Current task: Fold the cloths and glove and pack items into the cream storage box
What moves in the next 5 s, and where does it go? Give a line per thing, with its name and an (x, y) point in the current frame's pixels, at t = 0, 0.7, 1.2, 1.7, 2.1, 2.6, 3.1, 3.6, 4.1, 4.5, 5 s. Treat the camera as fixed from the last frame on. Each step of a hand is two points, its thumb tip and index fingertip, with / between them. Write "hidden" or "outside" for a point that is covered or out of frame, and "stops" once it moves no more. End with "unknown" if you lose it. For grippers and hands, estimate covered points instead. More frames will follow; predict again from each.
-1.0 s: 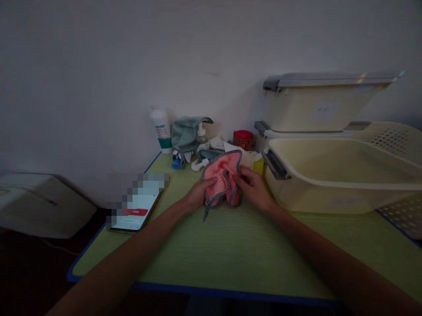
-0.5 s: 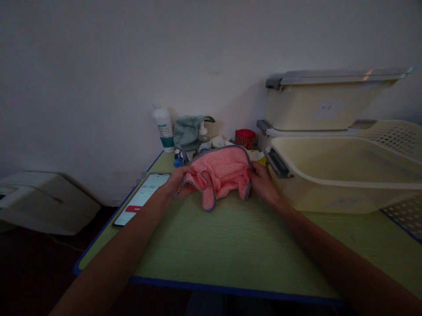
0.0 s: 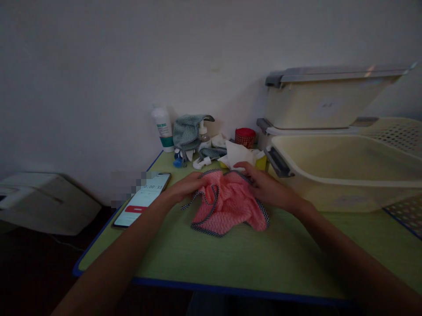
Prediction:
pink cloth with checkered trim: (228, 204) (225, 208) (225, 227) (224, 230) (224, 224) (228, 220) (229, 231) (225, 234) (225, 232) (226, 227) (226, 223)
right hand: (242, 184)/(232, 172) (238, 196)/(230, 197) (258, 263)/(227, 200) (227, 194)/(216, 181) (221, 200)/(221, 183) (238, 205)/(238, 185) (242, 217)/(241, 194) (228, 202)/(221, 184) (230, 207)/(230, 187) (236, 204)/(237, 185) (223, 230)/(217, 208)

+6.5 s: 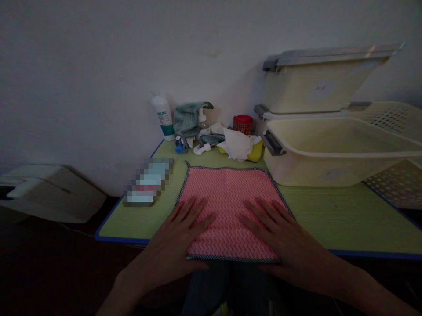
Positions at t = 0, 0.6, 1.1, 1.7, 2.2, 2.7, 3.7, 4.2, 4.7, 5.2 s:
pink cloth with checkered trim: (230, 209) (233, 212) (234, 222) (236, 210) (233, 209) (232, 209) (229, 206) (228, 205) (222, 202) (230, 204)
left hand: (204, 261)/(215, 213) (175, 252)/(198, 230) (176, 241)/(194, 228) (194, 191)/(195, 199) (190, 186)/(189, 191) (185, 185)/(186, 189) (182, 183)/(185, 184) (182, 183)/(186, 183) (238, 206)/(246, 194) (240, 213)/(228, 187)
right hand: (260, 256)/(241, 217) (295, 253)/(265, 239) (281, 220)/(276, 230) (271, 191)/(274, 201) (264, 187)/(266, 192) (267, 183)/(267, 192) (270, 188)/(266, 191) (273, 189)/(265, 190) (256, 200)/(240, 189) (249, 202)/(239, 186)

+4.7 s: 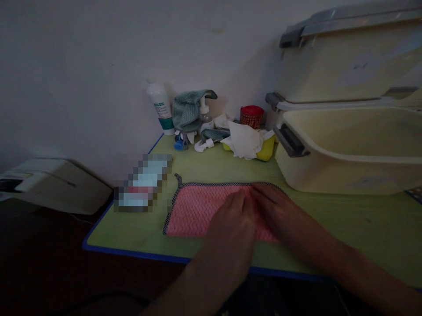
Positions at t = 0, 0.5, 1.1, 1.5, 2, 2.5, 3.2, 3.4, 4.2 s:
pink cloth with checkered trim: (225, 208) (234, 211) (230, 211) (229, 209) (236, 209) (241, 212) (243, 211) (242, 212) (239, 210)
left hand: (244, 216)/(253, 201) (246, 223)/(232, 190) (213, 214)/(202, 185) (213, 212)/(204, 181) (212, 208)/(208, 175) (211, 208)/(208, 177) (210, 208)/(208, 179) (207, 201)/(208, 178) (201, 207)/(206, 185)
right hand: (265, 207)/(246, 193) (257, 209)/(246, 189) (255, 212)/(246, 190) (255, 214)/(248, 191) (264, 239)/(259, 201) (289, 220)/(273, 197) (292, 205)/(287, 203) (293, 204)/(291, 204) (318, 238)/(295, 236)

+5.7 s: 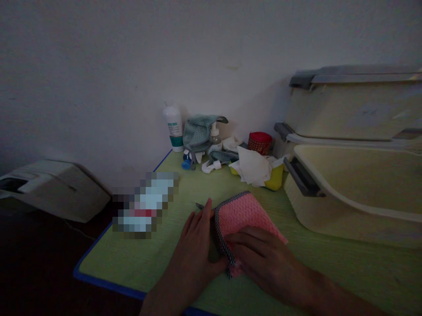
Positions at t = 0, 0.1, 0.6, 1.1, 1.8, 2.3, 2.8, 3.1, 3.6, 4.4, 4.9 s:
pink cloth with checkered trim: (245, 225) (245, 226) (244, 227) (244, 227) (245, 227) (244, 229) (247, 227) (246, 234) (250, 235) (245, 237) (246, 234)
left hand: (221, 254)/(211, 199) (220, 254)/(211, 198) (215, 253)/(214, 202) (213, 250)/(223, 219) (213, 236)/(222, 215) (213, 235)/(222, 214) (228, 252)/(227, 215) (233, 258)/(230, 214) (270, 246)/(266, 217) (275, 266)/(261, 232) (261, 259)/(250, 213)
right hand: (234, 253)/(229, 255) (231, 257)/(225, 255) (235, 264)/(221, 256) (239, 267)/(224, 268) (236, 262)/(227, 264) (230, 263)/(221, 260) (242, 267)/(228, 271) (266, 223)/(248, 222) (271, 213)/(253, 207) (242, 229)/(237, 199) (244, 233)/(242, 200)

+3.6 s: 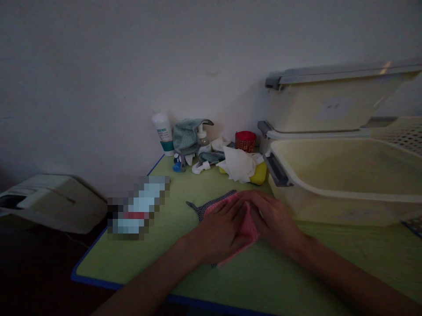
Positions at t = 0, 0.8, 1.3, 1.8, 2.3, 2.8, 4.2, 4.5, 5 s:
pink cloth with checkered trim: (234, 227) (231, 230) (233, 227) (231, 220) (237, 225) (234, 227) (238, 241) stops
left hand: (253, 236)/(251, 209) (258, 253)/(248, 224) (244, 248)/(237, 208) (226, 231)/(224, 203) (201, 201)/(197, 189) (207, 204)/(201, 188) (209, 211)/(208, 198) (208, 211)/(208, 198) (206, 212)/(211, 210)
right hand: (252, 205)/(236, 201) (228, 222)/(225, 195) (231, 227)/(230, 197) (231, 223)/(235, 196) (239, 230)/(243, 203) (226, 219)/(213, 207) (227, 218)/(214, 212) (227, 218)/(217, 218) (227, 218)/(217, 219)

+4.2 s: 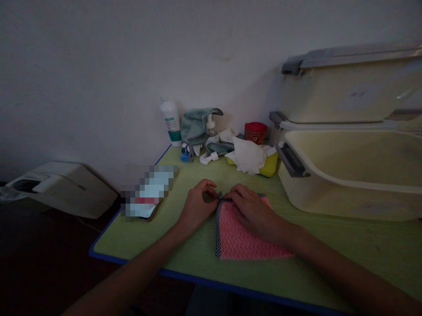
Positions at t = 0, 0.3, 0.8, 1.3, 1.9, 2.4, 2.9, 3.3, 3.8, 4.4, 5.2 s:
pink cloth with checkered trim: (247, 230) (247, 231) (247, 232) (249, 234) (248, 233) (249, 231) (248, 231) (248, 230) (248, 230) (248, 222) (248, 221)
left hand: (218, 200)/(217, 188) (216, 201)/(217, 188) (215, 202)/(220, 199) (214, 203)/(224, 205) (215, 205)/(228, 209) (214, 205)/(226, 209) (215, 203)/(225, 208) (221, 197)/(225, 195) (223, 203)/(229, 201) (224, 203)/(229, 201) (228, 208)/(233, 215)
right hand: (236, 208)/(223, 202) (236, 208)/(226, 207) (236, 208)/(225, 208) (243, 213)/(236, 214) (242, 210)/(241, 211) (238, 199)/(235, 206) (238, 200)/(230, 204) (237, 202)/(227, 204) (236, 214)/(232, 219) (233, 252)/(230, 253) (237, 255)/(230, 254)

